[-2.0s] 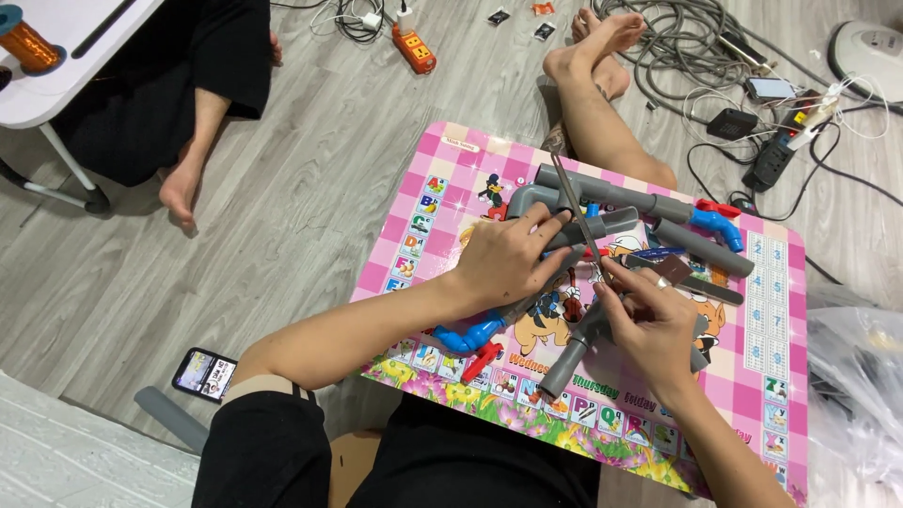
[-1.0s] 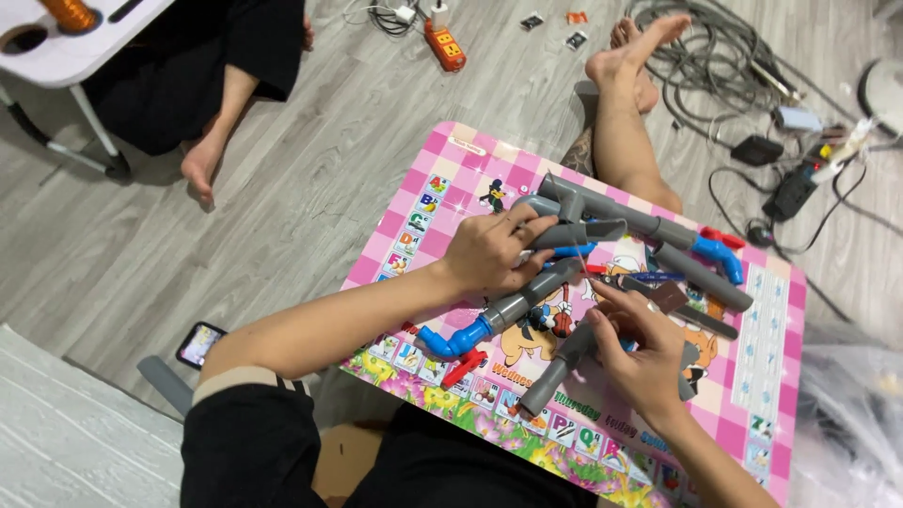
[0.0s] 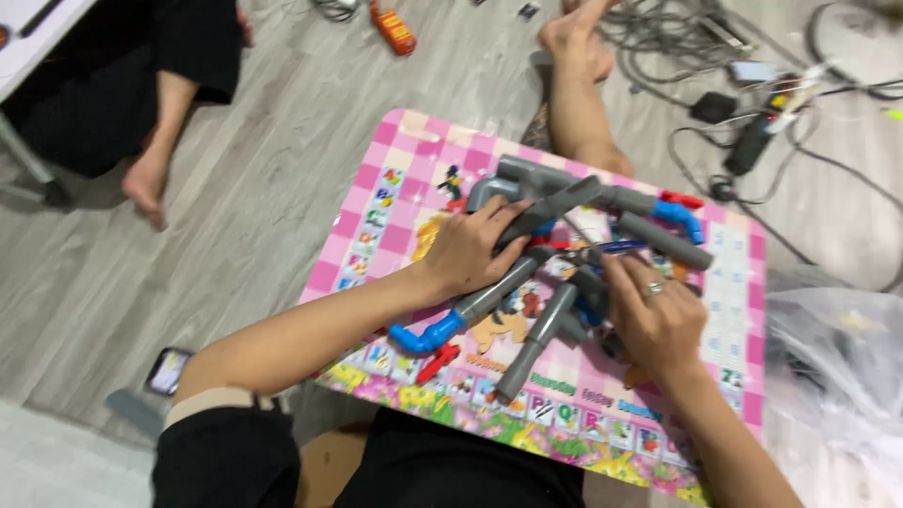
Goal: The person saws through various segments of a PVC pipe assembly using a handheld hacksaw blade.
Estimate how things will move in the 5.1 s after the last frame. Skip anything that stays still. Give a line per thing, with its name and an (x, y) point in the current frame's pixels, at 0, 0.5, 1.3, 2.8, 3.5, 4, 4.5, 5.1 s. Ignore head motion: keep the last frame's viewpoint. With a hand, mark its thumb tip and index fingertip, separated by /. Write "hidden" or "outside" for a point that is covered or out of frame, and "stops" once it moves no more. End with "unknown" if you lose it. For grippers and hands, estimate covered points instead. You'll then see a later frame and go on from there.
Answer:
hacksaw blade: (578, 233) (563, 222) (565, 223) (569, 228) (571, 227) (572, 229) (562, 233) (567, 235)
right hand: (617, 278)/(604, 258) (622, 280)/(609, 260) (621, 278)/(605, 263) (613, 291)/(603, 279) (618, 284)/(603, 283) stops

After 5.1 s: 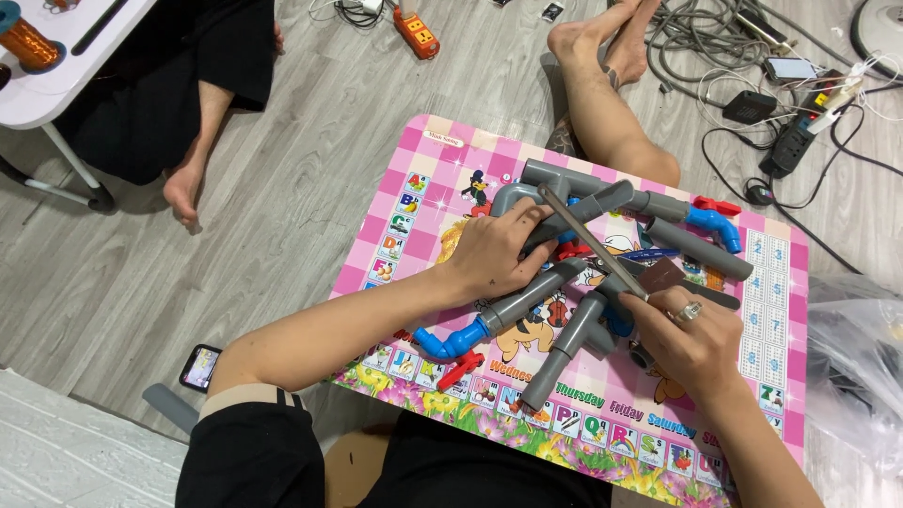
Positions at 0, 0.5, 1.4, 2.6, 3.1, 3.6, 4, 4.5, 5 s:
right hand: (639, 301)/(626, 296) (637, 301)/(632, 297) (638, 301)/(632, 307) (644, 297)/(639, 305) (644, 298)/(636, 308) (646, 301)/(630, 299) (660, 296)/(644, 281) stops

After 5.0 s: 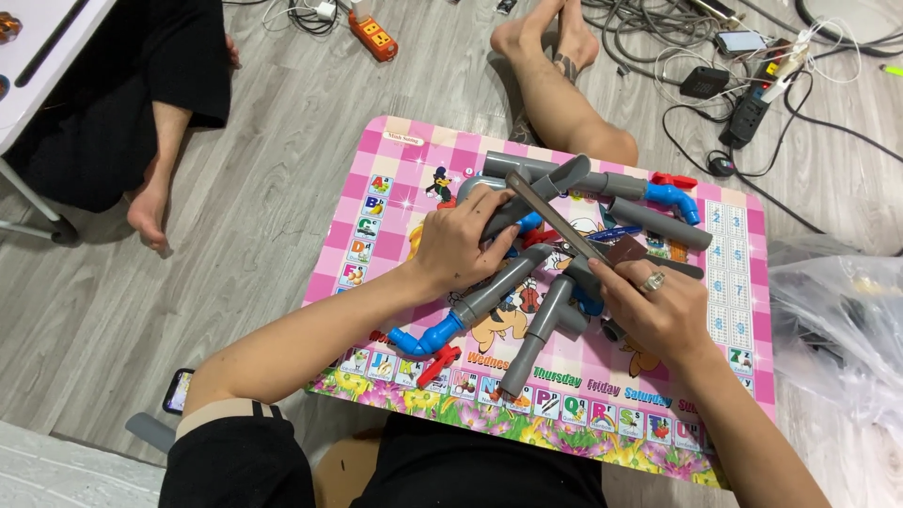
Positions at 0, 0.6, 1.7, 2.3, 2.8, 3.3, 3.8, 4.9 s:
gray PVC pipe with slanted tip: (536, 196) (542, 204) (528, 193) (532, 193) (529, 191) (527, 189) stops
left hand: (518, 229)/(511, 197) (524, 238)/(514, 207) (517, 219)/(515, 176) (516, 226)/(512, 192) (506, 224)/(509, 179) (511, 221)/(511, 164) (508, 216)/(501, 166) (509, 220)/(499, 164)
right hand: (613, 274)/(596, 262) (615, 270)/(597, 259) (607, 265)/(618, 243) (617, 259)/(623, 248) (618, 257)/(627, 242) (616, 262)/(616, 256) (604, 269)/(603, 254) (605, 274)/(604, 261)

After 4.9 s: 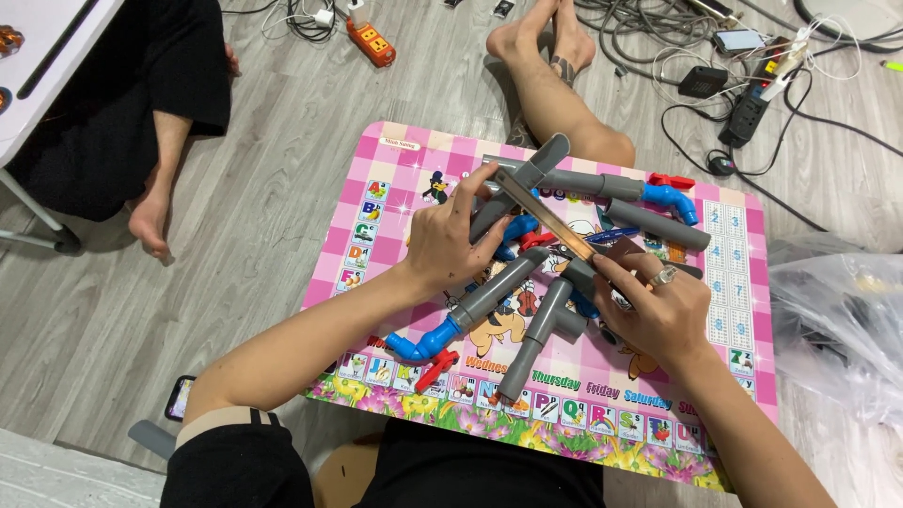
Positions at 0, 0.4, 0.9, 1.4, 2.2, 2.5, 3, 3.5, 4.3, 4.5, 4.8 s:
gray PVC pipe with slanted tip: (519, 183) (528, 191) (548, 203) (538, 193) (536, 192) (535, 194) (531, 197) (524, 203) (511, 200) stops
left hand: (505, 218)/(495, 163) (503, 223)/(494, 178) (523, 241)/(497, 240) (514, 230)/(487, 234) (514, 229)/(487, 231) (515, 230)/(490, 225) (511, 228)/(493, 215) (504, 233)/(482, 171) (498, 229)/(483, 167) stops

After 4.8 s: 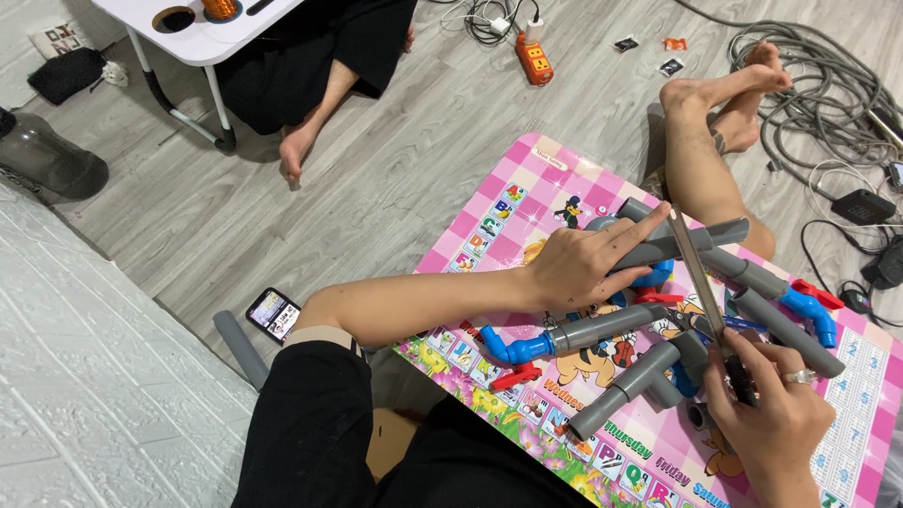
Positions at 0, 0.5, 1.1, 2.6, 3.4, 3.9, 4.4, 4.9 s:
gray PVC pipe with slanted tip: (676, 246) (674, 240) (676, 236) (684, 225) (686, 226) stops
left hand: (644, 268)/(662, 205) (642, 264)/(665, 205) (644, 262)/(667, 201) (653, 254)/(660, 187) (655, 255)/(672, 196) (654, 257)/(671, 198) (654, 255)/(671, 200) (658, 257)/(638, 240)
right hand: (718, 360)/(735, 332) (721, 363)/(736, 331) (722, 356)/(744, 330) (743, 351)/(737, 332) (740, 353)/(735, 332) (748, 353)/(741, 332) stops

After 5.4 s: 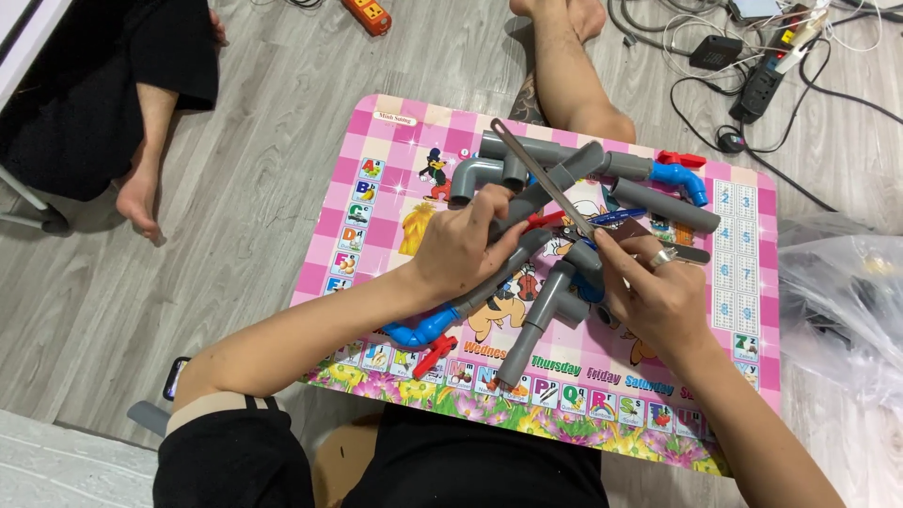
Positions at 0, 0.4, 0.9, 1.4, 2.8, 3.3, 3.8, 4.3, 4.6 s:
hacksaw blade: (545, 181) (544, 178) (542, 173) (540, 174) (565, 180) (553, 177) (540, 179) stops
gray PVC pipe with slanted tip: (549, 186) (530, 163) (548, 174) (533, 166) (540, 206) (537, 199) (539, 188) (530, 169) (532, 172)
left hand: (524, 224)/(501, 217) (507, 201)/(482, 198) (518, 213)/(496, 209) (511, 206)/(485, 204) (518, 239)/(502, 218) (512, 235)/(496, 216) (513, 226)/(494, 213) (510, 213)/(481, 211) (513, 216)/(486, 220)

